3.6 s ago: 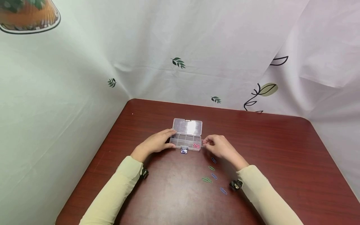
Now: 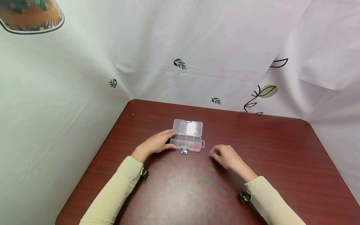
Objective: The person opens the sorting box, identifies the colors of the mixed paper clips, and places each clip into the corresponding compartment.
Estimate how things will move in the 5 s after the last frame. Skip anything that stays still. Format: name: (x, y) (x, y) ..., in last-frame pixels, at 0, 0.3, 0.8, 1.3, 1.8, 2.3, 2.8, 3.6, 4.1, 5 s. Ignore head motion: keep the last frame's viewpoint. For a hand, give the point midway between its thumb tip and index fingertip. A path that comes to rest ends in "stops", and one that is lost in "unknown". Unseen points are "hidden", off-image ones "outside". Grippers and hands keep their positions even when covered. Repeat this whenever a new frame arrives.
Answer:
blue paper clip: (210, 154) (207, 152) (203, 147) (198, 143) (193, 141) (190, 141) (189, 141) (189, 147) stops
right hand: (210, 156) (208, 153) (203, 148) (197, 145) (192, 143) (189, 142) (188, 142) (199, 145) (206, 151) (216, 164)

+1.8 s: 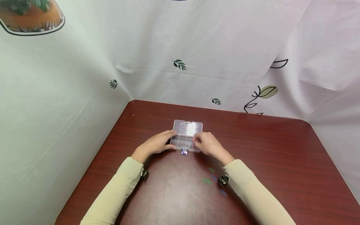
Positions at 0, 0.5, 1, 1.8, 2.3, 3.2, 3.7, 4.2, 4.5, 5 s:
right hand: (192, 144) (189, 143) (188, 142) (199, 146) (206, 152) (216, 165) (215, 172) (216, 179) stops

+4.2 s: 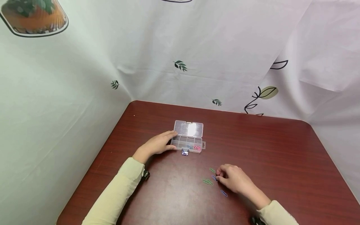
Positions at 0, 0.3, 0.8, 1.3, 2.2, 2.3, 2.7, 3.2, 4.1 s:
blue paper clip: (214, 178) (214, 178) (215, 179) (214, 179) (209, 166) (208, 164) (203, 159) (197, 151) (190, 145)
right hand: (216, 179) (215, 181) (217, 182) (218, 183) (212, 170) (211, 168) (206, 162) (200, 155) (192, 147)

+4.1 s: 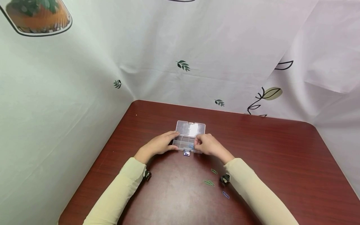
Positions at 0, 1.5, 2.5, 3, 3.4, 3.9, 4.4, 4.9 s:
blue paper clip: (226, 195) (226, 195) (226, 195) (226, 195) (226, 195) (225, 195) (225, 195) (220, 185)
right hand: (195, 148) (211, 160) (221, 183) (224, 195) (226, 201) (226, 201) (227, 199) (220, 188)

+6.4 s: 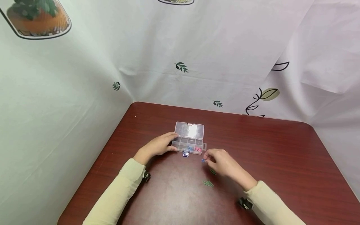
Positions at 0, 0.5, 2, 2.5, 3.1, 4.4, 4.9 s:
blue paper clip: (204, 161) (198, 152) (191, 148) (191, 148) hidden hidden hidden
right hand: (205, 162) (197, 154) (192, 147) (198, 151) (203, 165) (213, 175) (213, 175)

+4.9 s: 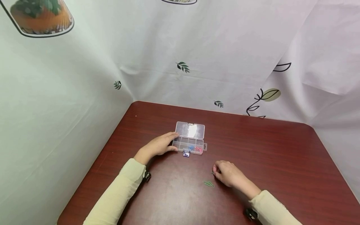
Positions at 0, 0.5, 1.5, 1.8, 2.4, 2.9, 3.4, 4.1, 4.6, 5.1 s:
green paper clip: (214, 173) (211, 169) (204, 160) (200, 155) (191, 148) (186, 144) (185, 144) (183, 147) stops
right hand: (214, 175) (212, 171) (203, 160) (199, 156) (189, 149) (185, 145) (184, 143) (194, 150) (201, 159) (210, 171)

